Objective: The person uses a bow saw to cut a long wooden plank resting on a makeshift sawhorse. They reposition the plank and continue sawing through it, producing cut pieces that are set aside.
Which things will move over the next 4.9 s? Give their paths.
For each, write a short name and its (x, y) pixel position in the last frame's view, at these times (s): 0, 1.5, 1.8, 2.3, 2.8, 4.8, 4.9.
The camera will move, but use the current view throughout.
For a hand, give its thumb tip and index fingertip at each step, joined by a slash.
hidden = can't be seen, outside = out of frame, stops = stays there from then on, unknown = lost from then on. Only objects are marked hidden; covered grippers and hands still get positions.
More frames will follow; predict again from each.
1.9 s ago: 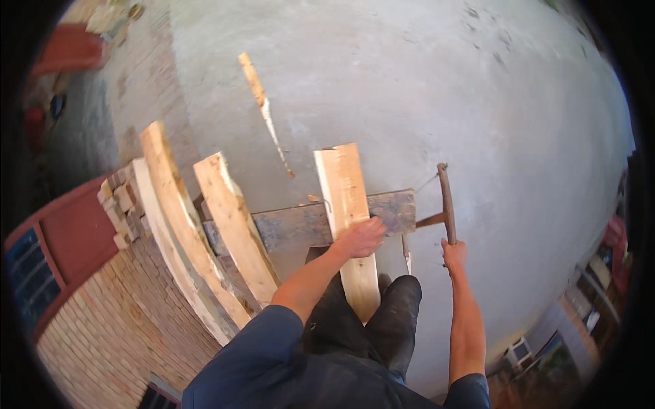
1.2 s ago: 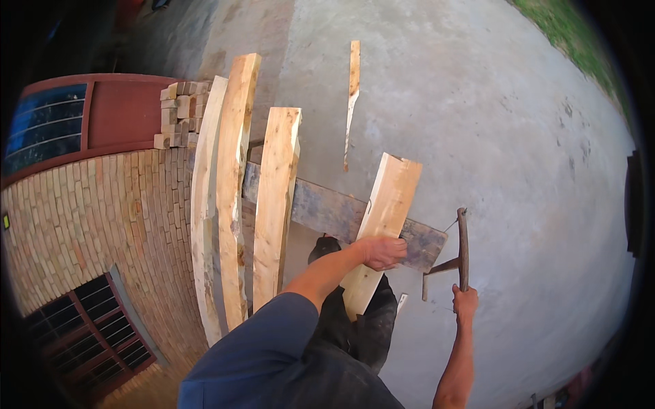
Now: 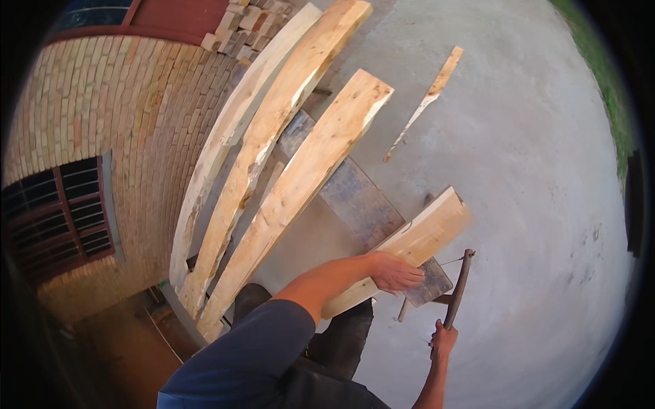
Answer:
wooden bow saw: (440, 299) (364, 330) (361, 334) (334, 327) (297, 341) (200, 351) (200, 351)
long smooth pale plank: (384, 261) (367, 291) (367, 291) (367, 291) (367, 291) (343, 293) (343, 291)
left hand: (396, 294)/(405, 281) (319, 343)/(315, 332) (307, 346)/(306, 342) (308, 338)/(308, 336) (300, 335)/(301, 333) (260, 321)/(256, 319) (259, 319)/(254, 316)
right hand: (439, 320)/(439, 330) (438, 331)/(434, 340) (433, 324)/(429, 331) (427, 294)/(428, 298) (447, 283)/(446, 283) (332, 274)/(334, 268) (331, 272)/(333, 266)

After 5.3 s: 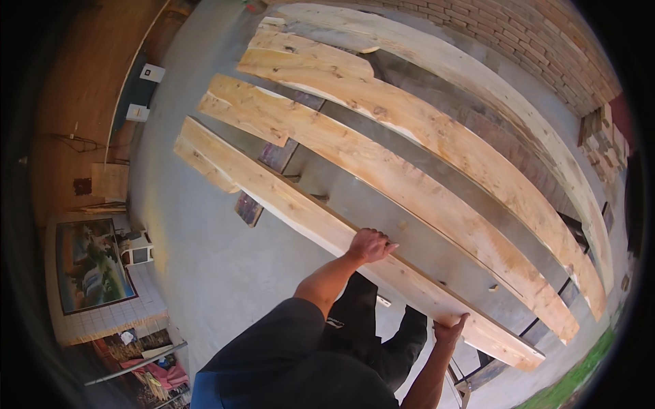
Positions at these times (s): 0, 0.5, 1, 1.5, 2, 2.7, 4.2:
long smooth pale plank: (358, 251) (350, 246) (351, 240) (348, 241) (341, 241) (342, 251) (369, 279)
left hand: (396, 245)/(382, 246) (396, 248)/(383, 247) (398, 247)/(385, 249) (398, 248)/(385, 249) (399, 248)/(386, 249) (305, 193)/(296, 196) (331, 215)/(317, 216)
right hand: (470, 315)/(458, 307) (475, 317)/(459, 312) (477, 316)/(461, 311) (453, 303)/(440, 305) (416, 283)/(400, 271) (409, 284)/(400, 280) (442, 331)/(437, 308)

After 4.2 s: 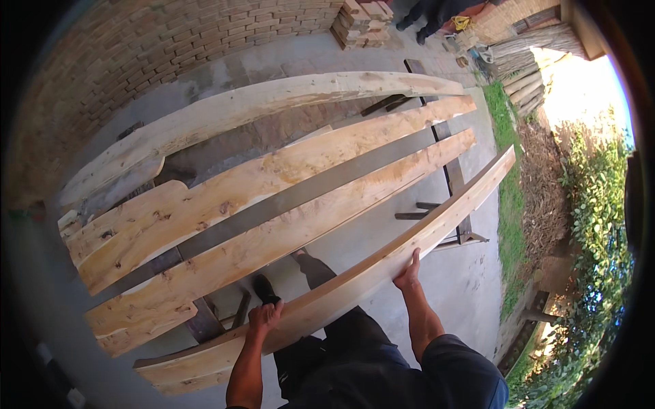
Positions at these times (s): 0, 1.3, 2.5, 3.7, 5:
long smooth pale plank: (343, 291) (320, 187) (370, 114) stops
long knotty wooden plank: (297, 227) (297, 227) (291, 243) (345, 283) (357, 264)
left hand: (282, 302)/(274, 313) (185, 214)/(175, 227) (246, 230)/(237, 246) (244, 290)/(237, 304) (242, 289)/(229, 297)
right hand: (421, 248)/(398, 246) (397, 150)/(374, 147) (377, 190)/(361, 193) (377, 266)/(364, 271) (400, 254)/(392, 267)

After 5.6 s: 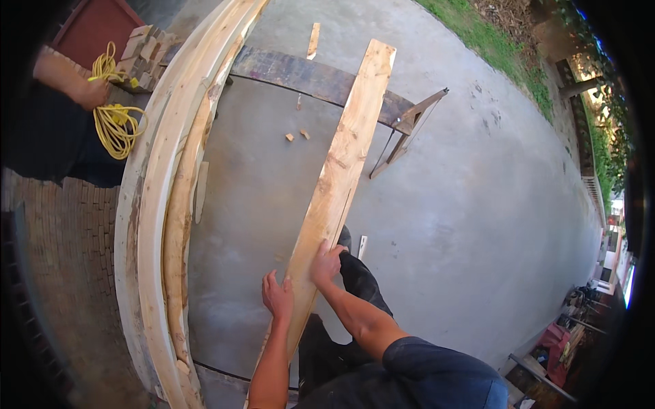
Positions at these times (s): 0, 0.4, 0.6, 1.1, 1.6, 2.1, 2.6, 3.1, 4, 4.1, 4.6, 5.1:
wooden bow saw: (405, 125) (405, 125) (405, 125) (405, 125) (411, 131) (405, 149) (413, 157) (420, 163) (424, 168) (426, 170) (414, 184) (416, 186)
long knotty wooden plank: (327, 210) (328, 191) (327, 195) (322, 217) (314, 247) (312, 254) (313, 255) (316, 242) (321, 234) (324, 226) (329, 167) (324, 157)
left hand: (286, 279)/(274, 272) (314, 214)/(294, 203) (327, 184)/(308, 181) (332, 187)/(315, 190) (337, 185)/(319, 188) (338, 186)/(321, 190) (339, 184)/(319, 189) (336, 191)/(315, 193) (335, 193)/(316, 194) (335, 193)/(316, 192) (318, 198)/(302, 195) (315, 194)/(300, 195)
right hand: (325, 240)/(333, 248) (386, 199)/(384, 201) (414, 145)/(414, 149) (416, 112)/(413, 126) (417, 112)/(411, 118) (427, 134)/(428, 141) (441, 159)/(443, 167) (443, 173)/(442, 182) (445, 187)/(445, 197) (446, 191)/(445, 201) (422, 211)/(422, 219) (420, 212)/(419, 219)

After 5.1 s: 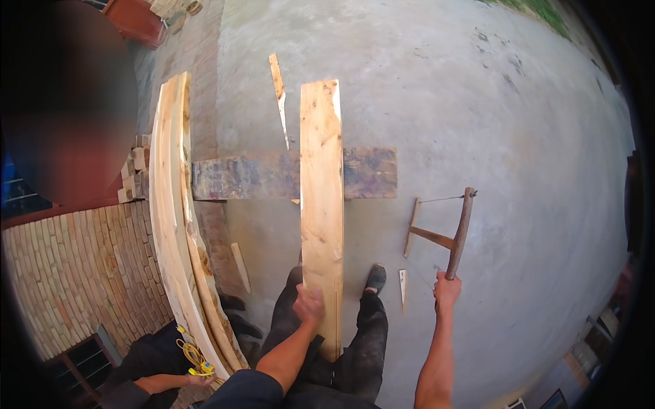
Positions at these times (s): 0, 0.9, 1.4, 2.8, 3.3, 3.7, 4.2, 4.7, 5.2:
wooden bow saw: (434, 238) (427, 226) (428, 226) (438, 275) (408, 330) (389, 357) (383, 359) (372, 369) (371, 374)
long knotty wooden plank: (322, 240) (334, 218) (329, 222) (324, 264) (323, 268) (324, 284) (322, 291) stops
left hand: (319, 286)/(307, 288) (360, 187)/(354, 155) (357, 191)/(354, 158) (344, 178)/(343, 151) (347, 182)/(344, 150) (341, 259)/(345, 256) (338, 269)/(336, 267) (336, 266)/(336, 261) (337, 267)/(336, 262)
right hand: (441, 270)/(440, 278) (435, 256)/(434, 261) (429, 256)/(430, 259) (427, 312)/(416, 317) (376, 365)/(351, 372) (347, 378)/(322, 381) (340, 377)/(313, 378) (325, 382)/(303, 381) (323, 396)/(295, 396)

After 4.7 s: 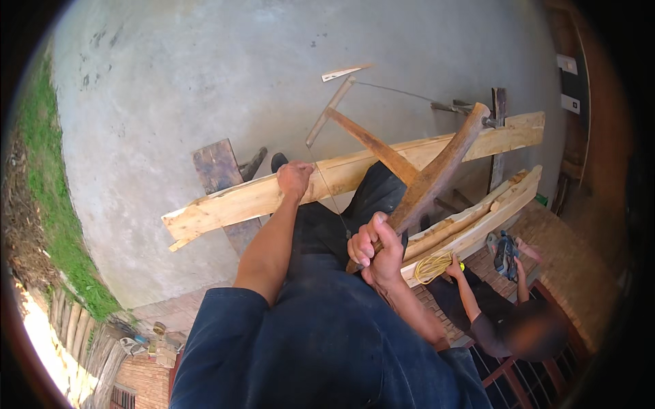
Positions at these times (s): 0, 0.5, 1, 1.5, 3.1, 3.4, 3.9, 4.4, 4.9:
wooden bow saw: (381, 149) (380, 156) (374, 149) (364, 139) (358, 144) (367, 149) (370, 152) (378, 157) (379, 157)
long knotty wooden plank: (348, 172) (345, 173) (346, 173) (343, 173) (332, 174) (332, 174) (332, 174) (332, 174) (338, 174)
left hand: (311, 167)/(308, 167) (311, 167)/(309, 167) (312, 167)/(311, 168) (311, 167)/(310, 168) (356, 222)/(370, 215) (363, 229)/(377, 219) (366, 233)/(380, 221) (302, 169)/(300, 163) (312, 167)/(310, 167)
right hand: (378, 214)/(377, 236) (387, 224)/(384, 251) (379, 215)/(379, 239) (366, 197)/(366, 217) (370, 231)/(374, 248) (382, 244)/(388, 261) (384, 250)/(389, 266) (387, 255)/(391, 270) (391, 251)/(389, 268)

